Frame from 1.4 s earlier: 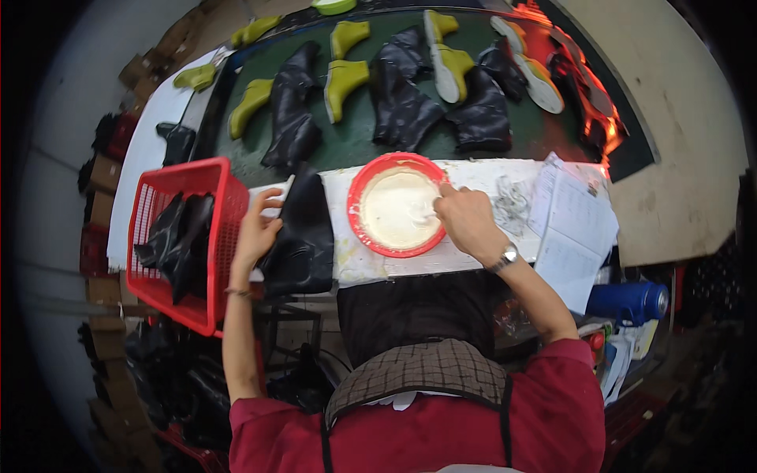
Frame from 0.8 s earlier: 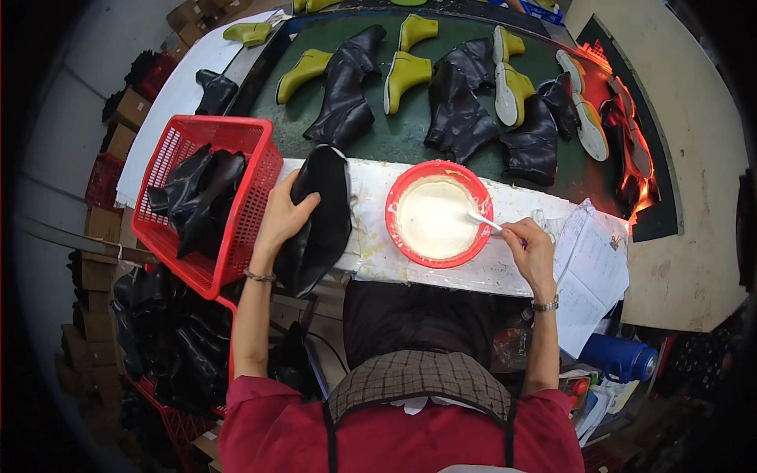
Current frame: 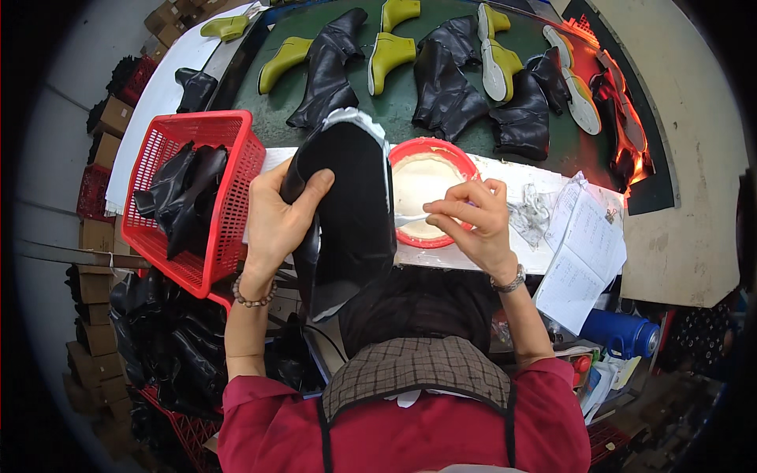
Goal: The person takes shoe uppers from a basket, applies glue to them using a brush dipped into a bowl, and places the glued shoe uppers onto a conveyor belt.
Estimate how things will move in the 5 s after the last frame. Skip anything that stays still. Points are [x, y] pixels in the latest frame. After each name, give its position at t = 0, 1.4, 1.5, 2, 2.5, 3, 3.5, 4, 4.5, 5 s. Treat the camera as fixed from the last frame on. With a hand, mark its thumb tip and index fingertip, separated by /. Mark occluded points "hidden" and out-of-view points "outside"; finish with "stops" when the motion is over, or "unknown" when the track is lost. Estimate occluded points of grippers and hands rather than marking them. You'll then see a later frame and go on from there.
black leather boot upper: [343, 213] [346, 186] [344, 179] [327, 165] [354, 164] [350, 137] [314, 193] [329, 203] [319, 204] [349, 214]
white glue toothbrush: [420, 218] [471, 198] [477, 192] [426, 197] [431, 163] [409, 236] [457, 171] [456, 183] [462, 191] [443, 170]
left hand: [329, 175]/[329, 170] [326, 249]/[332, 179] [316, 235]/[327, 177] [316, 222]/[302, 176] [346, 224]/[314, 178] [346, 185]/[312, 147] [271, 249]/[286, 224] [266, 254]/[288, 221] [258, 259]/[271, 227] [280, 261]/[301, 235]
right hand: [436, 219]/[434, 209] [484, 204]/[487, 196] [486, 201]/[490, 193] [444, 205]/[445, 195] [454, 174]/[455, 160] [429, 242]/[428, 230] [472, 182]/[474, 174] [470, 191]/[469, 178] [475, 195]/[473, 184] [461, 174]/[464, 162]

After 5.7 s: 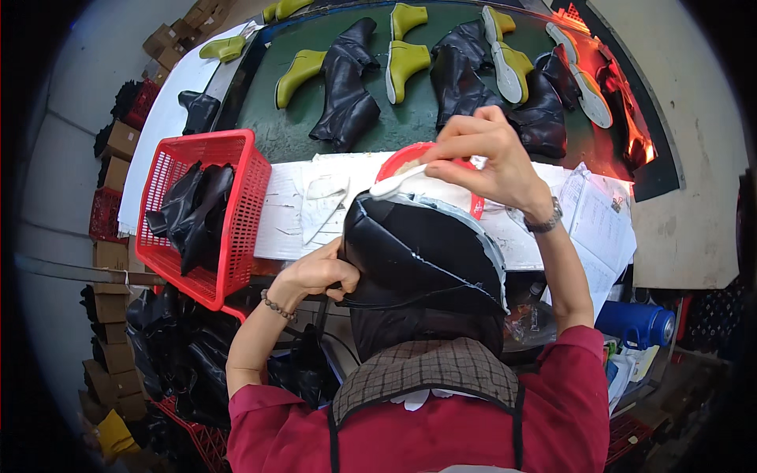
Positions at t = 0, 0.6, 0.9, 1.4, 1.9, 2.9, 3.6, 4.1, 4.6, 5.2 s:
black leather boot upper: [420, 254] [353, 204] [299, 124] [257, 52] [285, 57] [289, 63] stops
black leather boot upper: [203, 218] [203, 218] [203, 218] [203, 218] [203, 218] [203, 218] [203, 218] [213, 210] [170, 178] [348, 253]
white glue toothbrush: [410, 174] [482, 188] [509, 167] [514, 177] [526, 185] [501, 163] [536, 147] [531, 179] [529, 178] [432, 142]
left hand: [349, 286]/[380, 253] [296, 266]/[315, 235] [292, 191]/[318, 159] [262, 67]/[262, 70] [289, 67]/[281, 68] [555, 212]/[564, 183] [354, 180]/[348, 159] [233, 247]/[205, 221] [127, 214]/[142, 207] [239, 272]/[285, 233]
right hand: [438, 171]/[435, 160] [490, 191]/[492, 180] [509, 176]/[505, 170] [513, 190]/[510, 186] [520, 200]/[521, 194] [506, 177]/[517, 157] [538, 164]/[533, 158] [529, 186]/[521, 194] [526, 187]/[518, 188] [404, 188]/[405, 173]

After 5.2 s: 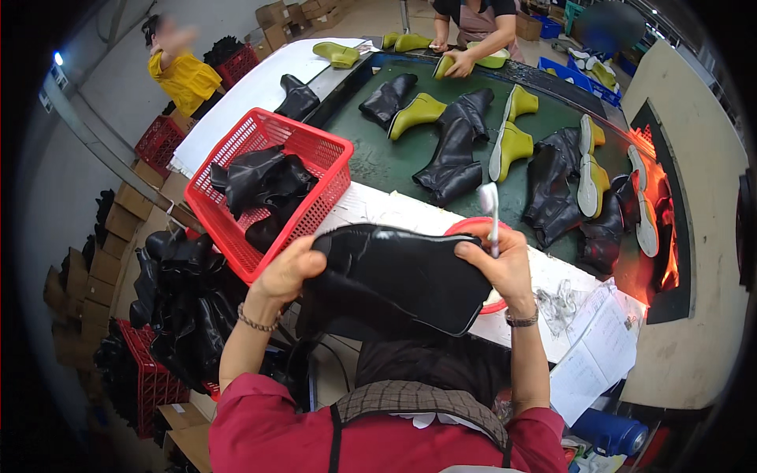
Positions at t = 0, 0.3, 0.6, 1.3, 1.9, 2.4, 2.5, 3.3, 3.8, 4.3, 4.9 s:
black leather boot upper: [396, 281] [427, 330] [395, 296] [410, 305] [413, 268] [393, 228] [390, 230] [372, 215] [425, 245] [448, 208] [405, 221]
white glue toothbrush: [493, 219] [461, 260] [505, 256] [494, 259] [498, 262] [501, 274] [498, 277] [519, 282] [486, 261] [474, 280] [500, 278]
left hand: [304, 257]/[347, 245] [385, 361]/[422, 325] [384, 305]/[383, 284] [411, 280]/[413, 284] [398, 246]/[405, 250] [398, 214]/[393, 183] [397, 230]/[385, 189] [349, 257]/[355, 220] [397, 289]/[391, 247] [415, 251]/[409, 214] [345, 249]/[359, 229]
right hand: [459, 247]/[464, 236] [434, 279]/[437, 273] [501, 263]/[512, 249] [511, 266]/[511, 256] [506, 274]/[508, 263] [509, 277]/[512, 273] [505, 279]/[509, 276] [526, 294]/[529, 293] [498, 271]/[500, 264] [490, 289]/[495, 278] [506, 275]/[511, 274]

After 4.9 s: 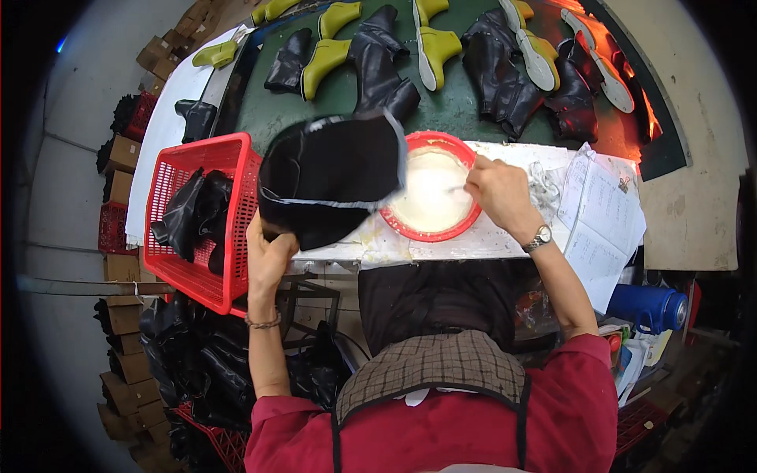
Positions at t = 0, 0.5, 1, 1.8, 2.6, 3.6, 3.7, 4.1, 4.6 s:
black leather boot upper: [331, 177] [349, 221] [339, 208] [367, 212] [418, 236] [356, 170] [369, 171] [283, 112] [278, 122]
white glue toothbrush: [461, 188] [434, 164] [454, 160] [421, 150] [399, 139] [403, 117] [425, 105] [486, 188] [484, 189]
left hand: [288, 236]/[289, 209] [279, 260]/[280, 223] [273, 254]/[269, 223] [295, 253]/[303, 215] [332, 253]/[357, 214] [322, 229]/[322, 199] [324, 230]/[324, 202] [296, 151]/[286, 139] [286, 124]/[299, 135]
right hand: [466, 182]/[471, 179] [455, 169]/[452, 155] [475, 167]/[473, 154] [445, 155]/[443, 140] [423, 133]/[417, 123] [397, 191]/[405, 117] [416, 157]/[428, 108] [482, 195]/[494, 190] [495, 182]/[492, 190]

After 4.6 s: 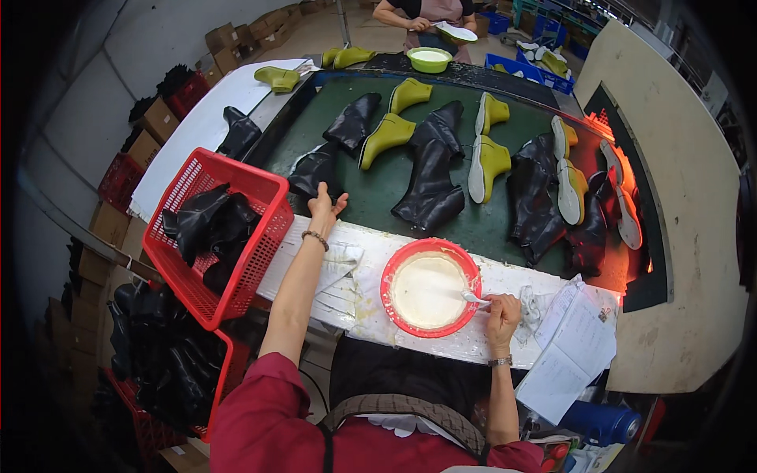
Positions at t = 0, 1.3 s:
black leather boot upper: [315, 173] [331, 159]
left hand: [322, 178]/[329, 192] [260, 89]/[257, 77]
right hand: [491, 297]/[486, 302] [511, 279]/[507, 282]

